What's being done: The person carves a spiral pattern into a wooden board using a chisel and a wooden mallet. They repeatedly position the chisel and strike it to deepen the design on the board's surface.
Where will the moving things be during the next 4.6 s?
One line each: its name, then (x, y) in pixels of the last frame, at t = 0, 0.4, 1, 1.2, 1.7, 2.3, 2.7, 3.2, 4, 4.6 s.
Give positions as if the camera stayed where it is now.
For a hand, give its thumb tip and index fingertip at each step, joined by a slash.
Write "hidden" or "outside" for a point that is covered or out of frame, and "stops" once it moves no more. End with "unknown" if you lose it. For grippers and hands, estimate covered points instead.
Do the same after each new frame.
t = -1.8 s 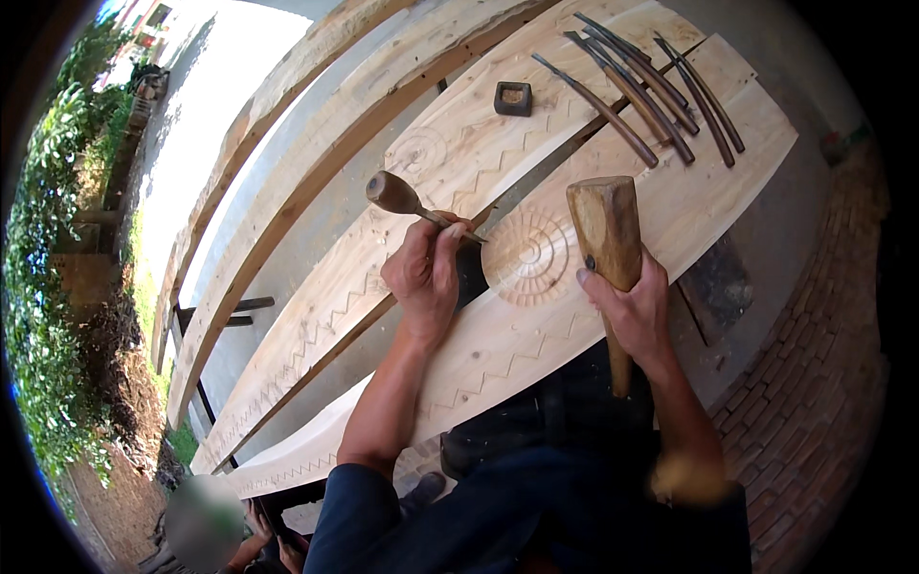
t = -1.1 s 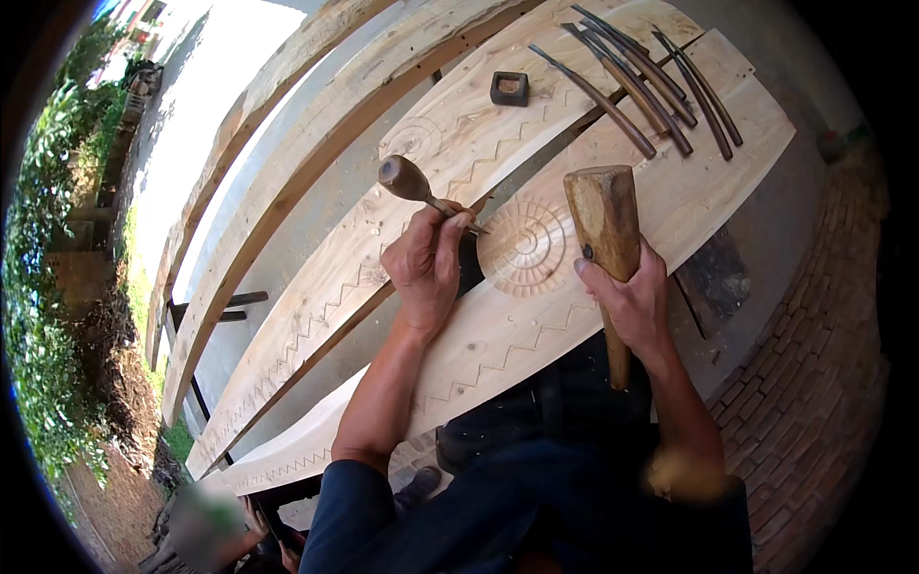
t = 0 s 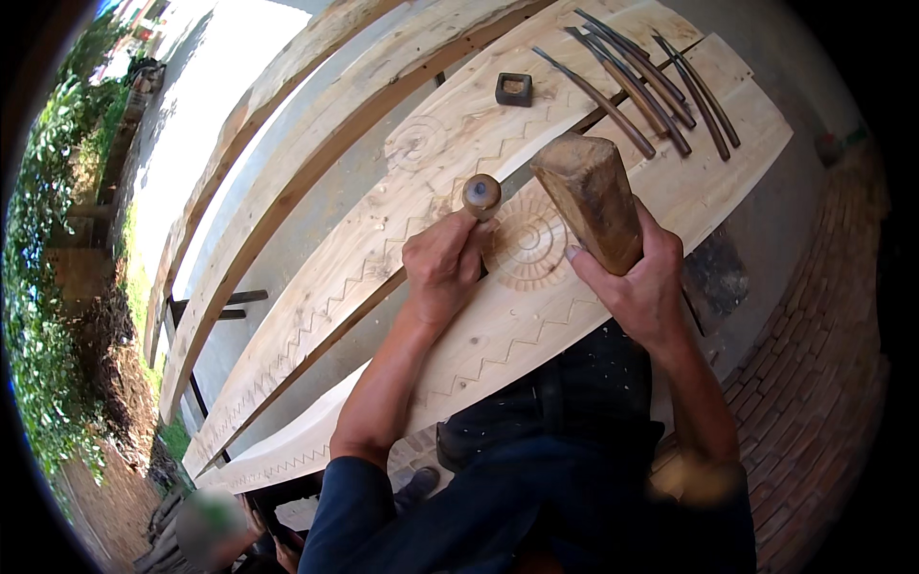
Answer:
chisel with bulbous wooden handle: (481, 212) (488, 209) (481, 215) (478, 217) (409, 206) (415, 200) (417, 200) (442, 207) (484, 217) hidden
wooden mallet: (600, 222) (657, 128) (598, 172) (660, 188) (617, 243) (619, 244) (618, 243) (618, 244) (630, 160) (581, 176)
left hand: (479, 222)/(480, 217) (480, 224)/(483, 217) (484, 226)/(491, 213) (480, 227)/(480, 223) (438, 218)/(441, 215) (446, 216)/(448, 211) (448, 217)/(450, 214) (461, 222)/(459, 225) (481, 230)/(478, 224) (488, 231)/(489, 213)
right hand: (575, 250)/(594, 199) (599, 173)/(646, 95) (626, 180)/(597, 100) (615, 217)/(642, 162) (588, 260)/(603, 249) (590, 260)/(604, 249) (589, 261)/(604, 250) (589, 262)/(604, 250) (597, 202)/(628, 147) (632, 180)/(615, 87)

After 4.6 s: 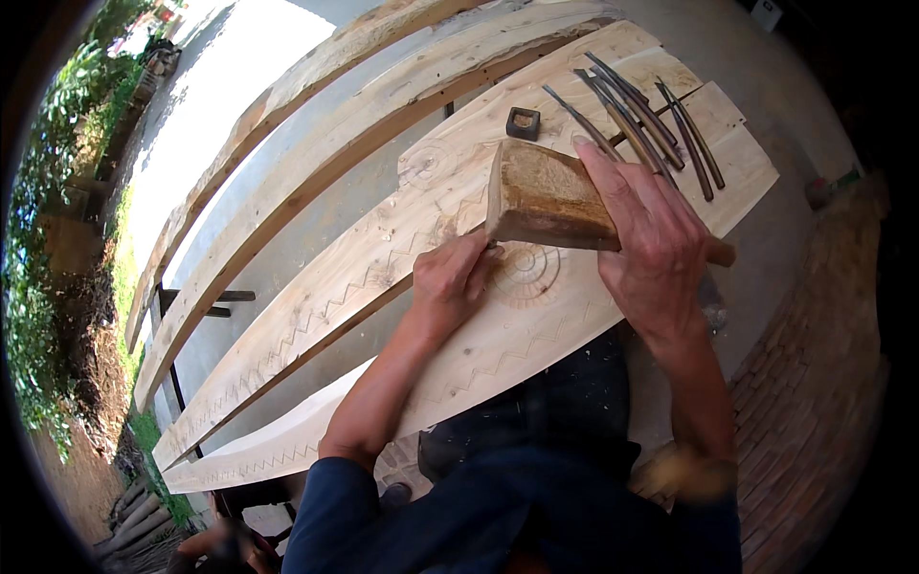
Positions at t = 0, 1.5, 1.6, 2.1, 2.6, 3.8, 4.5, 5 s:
chisel with bulbous wooden handle: hidden (429, 238) (432, 239) (469, 246) (477, 243) (462, 242) (425, 239) (429, 239)
wooden mallet: (582, 204) (598, 267) (599, 266) (594, 265) (592, 264) (619, 206) (602, 264) (601, 264)
left hand: (488, 251)/(492, 233) (454, 251)/(459, 251) (457, 252)/(461, 253) (472, 258)/(475, 257) (473, 258)/(473, 258) (469, 254)/(468, 247) (452, 256)/(456, 255) (454, 256)/(458, 254)
right hand: (625, 211)/(619, 130) (574, 284)/(588, 264) (575, 284)/(588, 264) (573, 285)/(585, 262) (571, 285)/(585, 261) (602, 236)/(618, 184) (581, 286)/(594, 260) (582, 287)/(595, 262)

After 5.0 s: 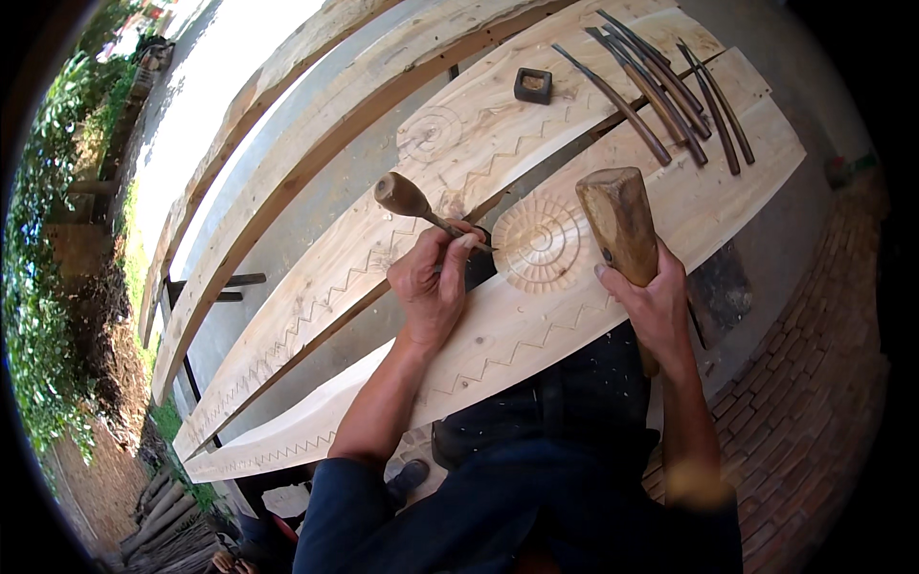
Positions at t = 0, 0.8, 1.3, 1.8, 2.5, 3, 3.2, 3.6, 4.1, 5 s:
chisel with bulbous wooden handle: (434, 218) (478, 216) (494, 207) (504, 218) (503, 226) (388, 211) (404, 222) (428, 224) (432, 222) (488, 200)
wooden mallet: (623, 244) (620, 242) (619, 243) (611, 137) (637, 181) (609, 244) stops
left hand: (462, 236)/(466, 233) (487, 242)/(483, 241) (491, 238)/(492, 234) (497, 241)/(496, 240) (493, 246)/(495, 243) (432, 221)/(435, 217) (445, 238)/(446, 232) (462, 245)/(464, 244) (464, 242)/(465, 243) (492, 235)/(487, 224)
right hand: (603, 269)/(617, 241) (600, 268)/(615, 234) (598, 268)/(614, 231) (644, 155)/(638, 63) (651, 197)/(672, 122) (585, 265)/(595, 243) stops

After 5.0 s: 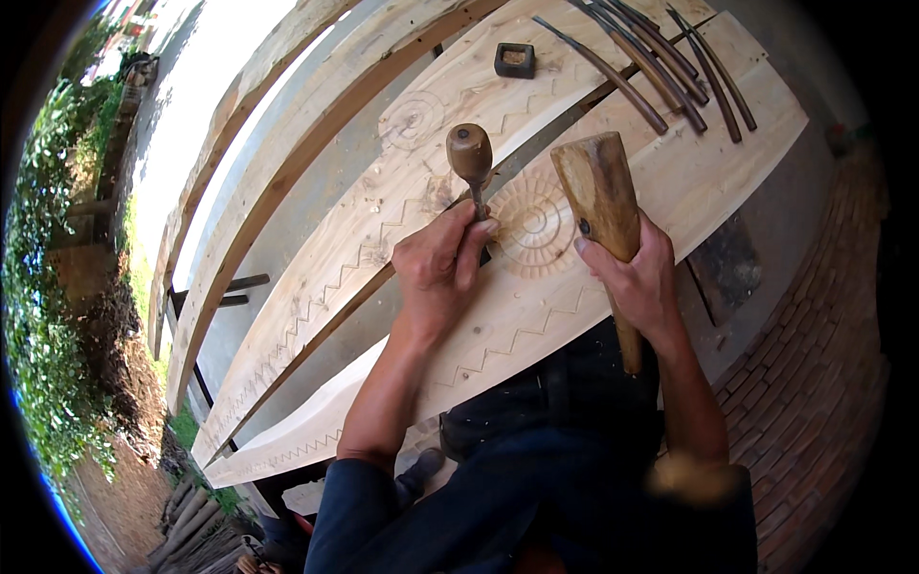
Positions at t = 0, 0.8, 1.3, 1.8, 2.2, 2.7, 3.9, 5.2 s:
chisel with bulbous wooden handle: (475, 184) (480, 203) (489, 224) (512, 227) (384, 241) (420, 231) (488, 232) (393, 255)
wooden mallet: (606, 220) (607, 216) (597, 195) (655, 197) (639, 224) (623, 224) (648, 189) (653, 235)
left hand: (483, 221)/(476, 210) (485, 235)/(483, 219) (481, 255)/(492, 227) (485, 250)/(497, 224) (430, 243)/(433, 240) (456, 244)/(458, 243) (489, 248)/(481, 251) (442, 261)/(437, 252)
right hand: (581, 244)/(595, 220) (583, 244)/(599, 212) (634, 200)/(606, 123) (645, 203)/(675, 128) (605, 243)/(614, 228) (594, 245)/(608, 228) (626, 221)/(658, 145) (619, 257)/(634, 236)

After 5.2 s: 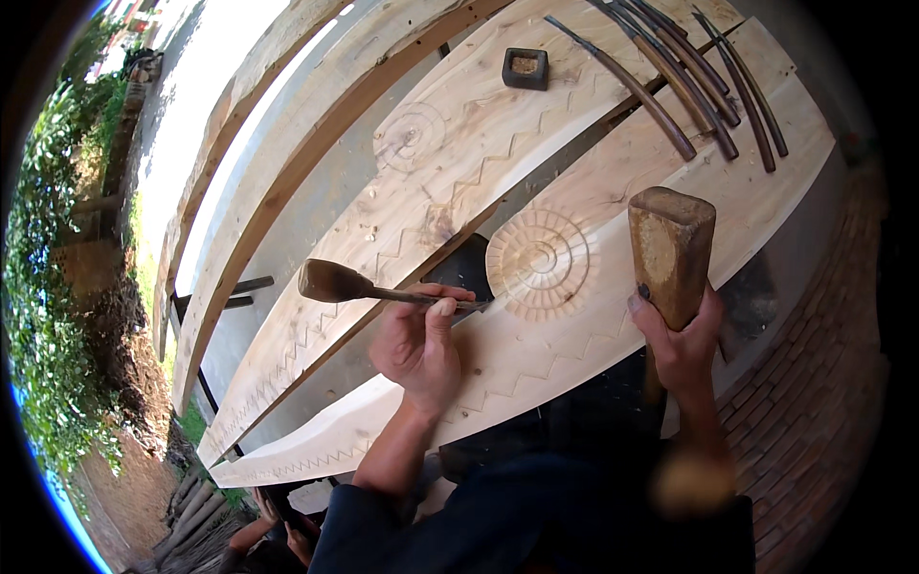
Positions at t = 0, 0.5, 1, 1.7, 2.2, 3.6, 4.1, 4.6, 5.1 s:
chisel with bulbous wooden handle: (388, 294) (418, 293) (422, 295) (489, 272) (507, 263) (432, 282) (438, 279) (475, 245) (498, 249)
wooden mallet: (671, 276) (660, 264) (659, 262) (653, 259) (831, 181) (656, 259) (655, 259) (654, 258) (783, 166)
left hand: (440, 300)/(436, 290) (475, 293)/(464, 295) (477, 293)/(469, 298) (494, 290)/(493, 292) (505, 291)/(502, 280) (482, 293)/(481, 299) (485, 294)/(484, 293) (501, 284)/(493, 272) (511, 285)/(501, 278)
right hand: (633, 300)/(651, 273) (630, 287)/(645, 266) (626, 288)/(644, 259) (623, 282)/(637, 247) (724, 197)/(767, 91) (625, 281)/(645, 248) (623, 280)/(643, 248) (624, 279)/(644, 245) (691, 205)/(739, 118)

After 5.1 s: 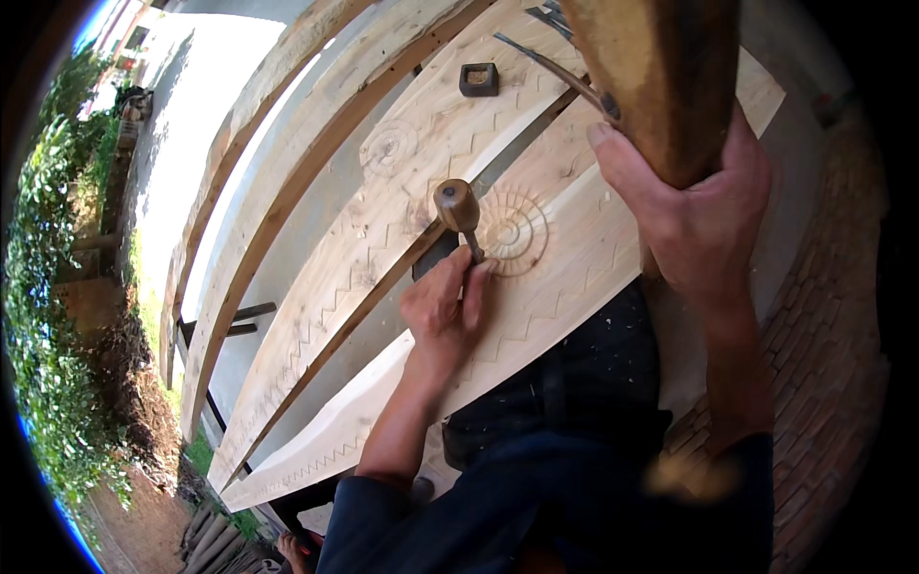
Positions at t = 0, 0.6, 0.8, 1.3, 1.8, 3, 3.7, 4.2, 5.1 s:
chisel with bulbous wooden handle: (468, 230) (486, 228) (495, 258) (300, 274) (339, 145) (424, 48) (392, 248) (411, 273) (427, 264)
wooden mallet: (668, 93) (668, 76) (593, 168) (620, 203) (616, 198) (603, 211) (647, 212) (609, 221) (610, 223)
left hand: (484, 260)/(473, 253) (491, 263)/(480, 248) (485, 278)/(477, 265) (340, 272)/(316, 256) (350, 138)/(350, 128) (448, 57)/(436, 52) (413, 250)/(409, 235) (434, 274)/(430, 261) (456, 273)/(450, 262)
right hand: (599, 147)/(617, 68) (607, 151)/(603, 48) (626, 174)/(581, 85) (605, 211)/(621, 156) (596, 204)/(616, 155) (590, 222)/(604, 167) (623, 203)/(620, 197) (585, 236)/(597, 215) (585, 234)/(599, 217)

